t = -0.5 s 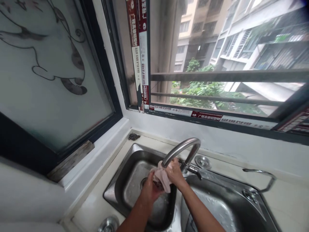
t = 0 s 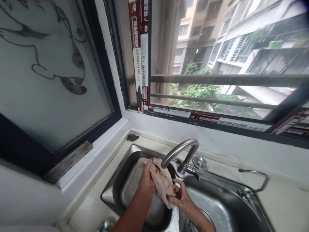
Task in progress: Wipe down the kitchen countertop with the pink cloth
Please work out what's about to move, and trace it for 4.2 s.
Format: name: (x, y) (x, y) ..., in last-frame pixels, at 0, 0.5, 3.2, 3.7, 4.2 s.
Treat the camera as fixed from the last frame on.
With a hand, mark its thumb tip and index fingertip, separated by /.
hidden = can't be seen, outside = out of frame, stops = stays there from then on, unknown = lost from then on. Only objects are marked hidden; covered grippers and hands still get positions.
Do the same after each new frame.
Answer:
pink cloth: (162, 180) (162, 180) (155, 175) (153, 173) (153, 184)
left hand: (154, 161)/(156, 161) (149, 164)/(150, 160) (142, 161)/(145, 162) (142, 171)/(148, 174) (152, 170)/(158, 175)

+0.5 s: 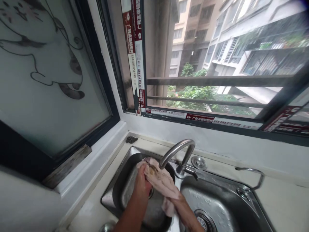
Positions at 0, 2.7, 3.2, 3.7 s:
pink cloth: (161, 181) (154, 176) (152, 174) (152, 186)
left hand: (148, 165)/(149, 162) (141, 163)/(144, 164) (141, 173)/(147, 176) (151, 172)/(157, 177)

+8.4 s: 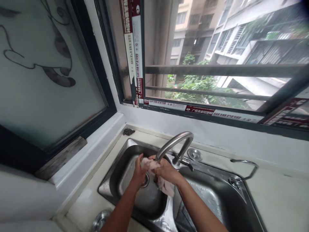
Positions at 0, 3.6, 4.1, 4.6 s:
pink cloth: (158, 175) (141, 173) (148, 173) (157, 174)
right hand: (155, 170)/(149, 159) (141, 171)/(142, 169) (142, 161)/(143, 160) (154, 153)/(152, 161)

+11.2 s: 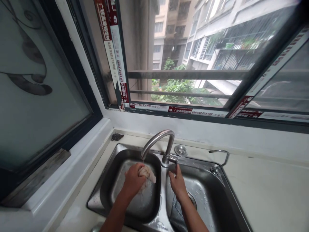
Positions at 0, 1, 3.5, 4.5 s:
pink cloth: (146, 174) (142, 186) (157, 194) (169, 220)
left hand: (142, 177)/(145, 169) (135, 205)/(133, 192) (184, 217)/(196, 223) (166, 222)/(165, 231)
right hand: (169, 172)/(176, 164) (153, 168)/(149, 170) (145, 188)/(145, 186) (140, 194)/(138, 200)

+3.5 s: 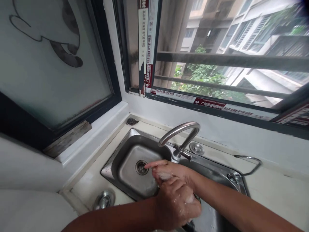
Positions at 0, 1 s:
pink cloth: (167, 178) (173, 204)
left hand: (192, 205)/(204, 214) (168, 204)/(166, 211)
right hand: (154, 170)/(155, 168) (148, 174)/(146, 179)

